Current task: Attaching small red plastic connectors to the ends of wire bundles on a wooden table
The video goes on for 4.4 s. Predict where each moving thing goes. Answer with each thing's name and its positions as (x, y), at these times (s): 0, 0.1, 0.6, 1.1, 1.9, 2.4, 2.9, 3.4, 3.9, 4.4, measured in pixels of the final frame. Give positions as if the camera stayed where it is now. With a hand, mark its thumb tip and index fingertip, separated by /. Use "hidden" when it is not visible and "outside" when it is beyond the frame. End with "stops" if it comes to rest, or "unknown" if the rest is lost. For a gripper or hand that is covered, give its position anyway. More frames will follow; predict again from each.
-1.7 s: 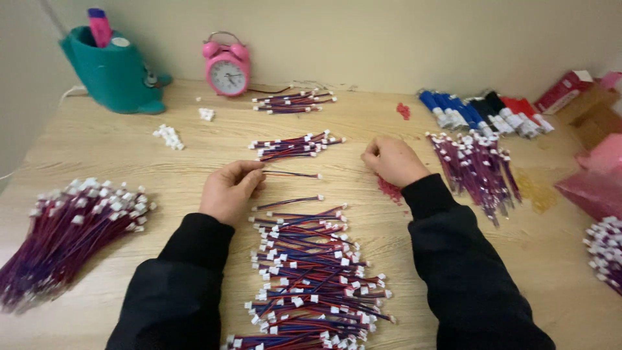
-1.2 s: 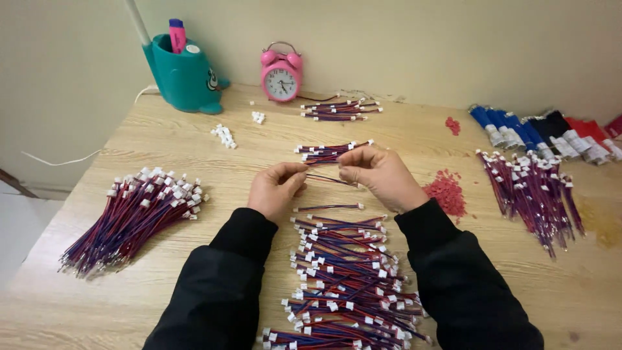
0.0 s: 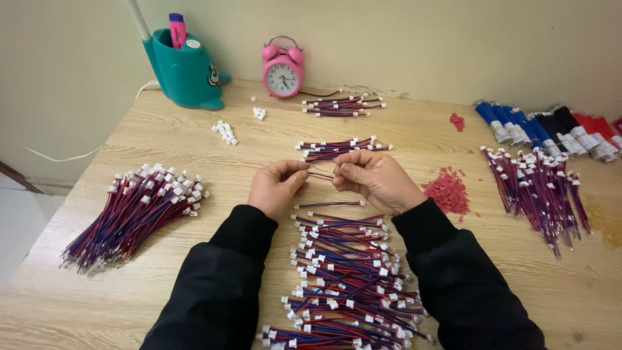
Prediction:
red and blue wire with white plugs: (323, 176) (322, 176) (327, 181) (329, 186) (332, 189) (334, 174) stops
left hand: (307, 173)/(308, 166) (307, 173)/(308, 167) (320, 177)/(321, 169) (327, 179)/(327, 174) (324, 180)/(325, 180) (316, 173)/(317, 162) (318, 178)/(315, 164) (318, 176)/(316, 162) (317, 173)/(316, 161) (312, 172)/(310, 158)
right hand: (340, 167)/(336, 162) (341, 168)/(337, 163) (334, 169)/(334, 165) (320, 177)/(325, 168) (327, 180)/(319, 170) (325, 177)/(323, 171) (323, 182)/(317, 171) (320, 181)/(321, 163) (319, 175)/(314, 170) (322, 173)/(318, 166)

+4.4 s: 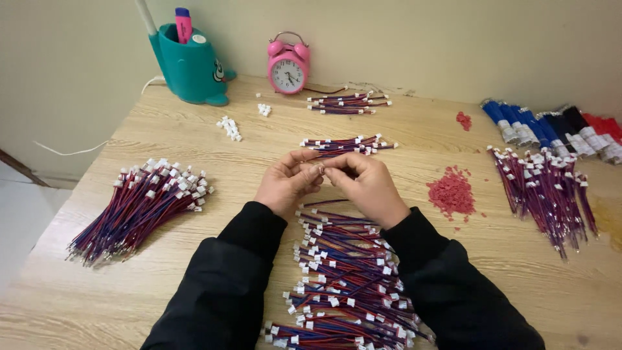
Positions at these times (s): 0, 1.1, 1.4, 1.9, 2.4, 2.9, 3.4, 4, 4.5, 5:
red and blue wire with white plugs: (337, 170) (339, 175) (338, 176) (338, 173) (339, 174) (338, 173) (343, 191) (333, 201) stops
left hand: (317, 169)/(315, 155) (320, 172)/(317, 152) (320, 172)/(316, 153) (321, 169)/(317, 152) (320, 169)/(316, 154) (323, 172)/(319, 152) (322, 183)/(322, 165) (298, 175)/(302, 150) (301, 174)/(302, 151) (304, 161)/(306, 159)
right hand: (328, 171)/(324, 164) (327, 177)/(320, 169) (325, 178)/(319, 175) (325, 174)/(322, 168) (324, 176)/(319, 170) (328, 179)/(322, 169) (356, 161)/(353, 157) (349, 158)/(349, 153) (337, 155)/(339, 151) (330, 161)/(335, 157)

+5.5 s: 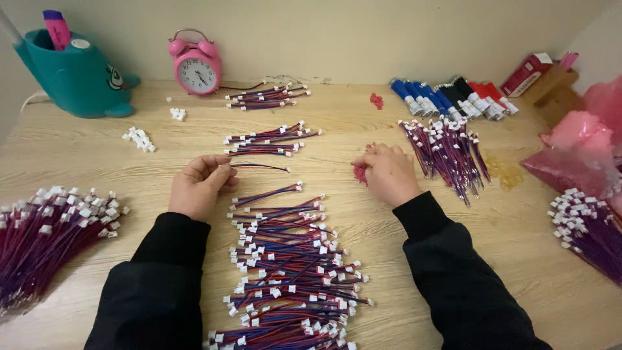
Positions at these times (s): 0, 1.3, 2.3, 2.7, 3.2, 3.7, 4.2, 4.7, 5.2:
red and blue wire with white plugs: (259, 166) (260, 165) (244, 161) (256, 162) (259, 163) (259, 167) (262, 167) (262, 165) (264, 202)
left hand: (229, 168)/(229, 159) (229, 164)/(231, 155) (232, 163)/(229, 153) (237, 163)/(230, 151) (240, 167)/(233, 152) (240, 167)/(232, 151) (244, 170)/(239, 154) (243, 171)/(238, 151) (232, 167)/(231, 151)
right hand: (368, 170)/(357, 167) (322, 151)/(325, 152) (249, 168)/(242, 155) (246, 163)/(241, 158) (241, 169)/(243, 158) (240, 170)/(237, 168) (242, 172)/(239, 168) (252, 171)/(243, 165) (278, 151)/(276, 147)

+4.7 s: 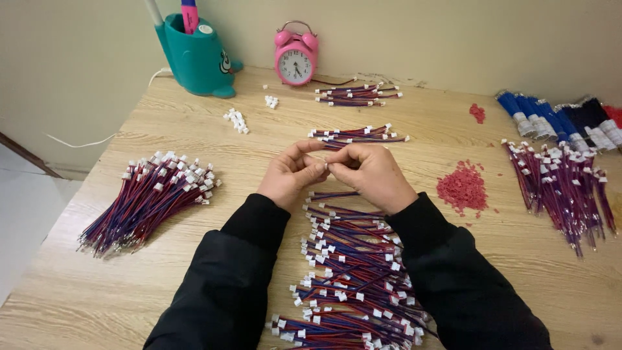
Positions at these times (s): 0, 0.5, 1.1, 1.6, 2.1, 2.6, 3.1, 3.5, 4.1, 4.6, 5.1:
red and blue wire with white plugs: (341, 163) (337, 200) (337, 200) hidden hidden hidden hidden hidden hidden hidden hidden
red and blue wire with white plugs: hidden hidden (339, 145) (339, 157) (343, 159) (343, 161) (345, 163) (345, 167) (330, 163) stops
left hand: (323, 166)/(321, 146) (313, 160)/(314, 145) (300, 153)/(296, 138) (320, 161)/(316, 155) stops
right hand: (334, 168)/(327, 161) (363, 153)/(361, 148) (358, 153)/(361, 149) (421, 143)/(417, 141) (439, 185)/(429, 178) (438, 187)/(426, 183) (426, 178)/(428, 176) (417, 157)/(421, 158) (343, 167)/(343, 161) (339, 170)/(338, 161) (331, 177)/(333, 160)

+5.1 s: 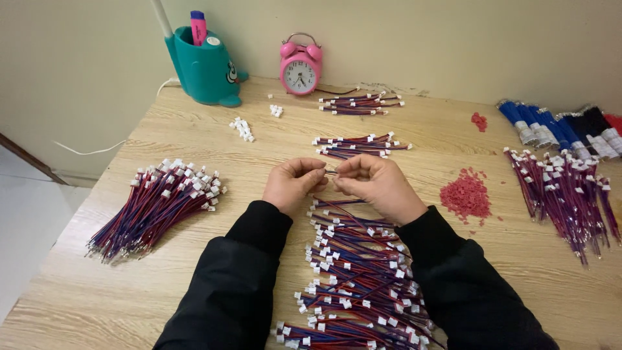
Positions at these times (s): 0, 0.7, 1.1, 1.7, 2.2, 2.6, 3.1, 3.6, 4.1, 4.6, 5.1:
red and blue wire with white plugs: (332, 172) (346, 174) (346, 177) (343, 178) (344, 178) (345, 176) (338, 183) (341, 210) stops
red and blue wire with white plugs: (337, 156) (337, 156) (337, 156) (337, 156) (337, 156) (337, 156) (337, 156) (337, 162) (330, 168) (349, 175) (350, 178)
left hand: (323, 173)/(324, 164) (330, 173)/(326, 160) (332, 178)/(327, 162) (331, 177)/(328, 161) (331, 179)/(329, 159) (332, 178)/(328, 156) (328, 179)/(327, 156) (314, 170)/(316, 154) (316, 162)/(315, 153) (316, 167)/(316, 159) (318, 169)/(318, 163)
right hand: (335, 185)/(337, 168) (338, 175)/(336, 168) (332, 180)/(332, 173) (330, 178)/(326, 175) (332, 181)/(330, 177) (339, 181)/(332, 174) (343, 189)/(335, 183) (359, 173)/(366, 170) (362, 174)/(366, 170) (450, 167)/(457, 168) (433, 180)/(438, 181)

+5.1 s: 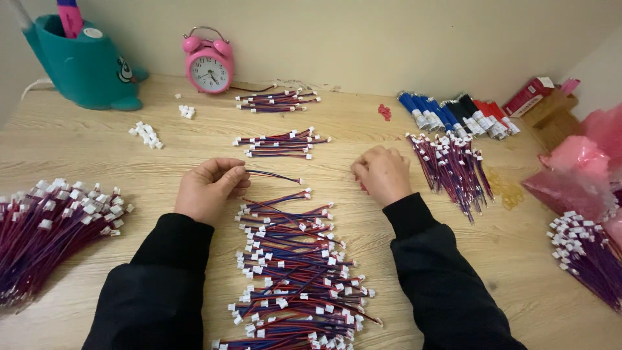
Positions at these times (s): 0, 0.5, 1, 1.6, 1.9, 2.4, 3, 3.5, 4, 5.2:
red and blue wire with white plugs: (273, 174) (273, 174) (272, 175) (272, 175) (273, 176) (273, 175) (274, 176) (274, 176) (250, 169) (265, 169)
right hand: (354, 167)/(358, 167) (361, 173)/(365, 171) (349, 171)/(351, 169) (333, 171)/(338, 172) (340, 160)/(342, 162) (332, 173)/(334, 170) (334, 173)/(335, 169) (330, 163)/(333, 160) (260, 169)/(256, 159) (255, 173)/(252, 165)

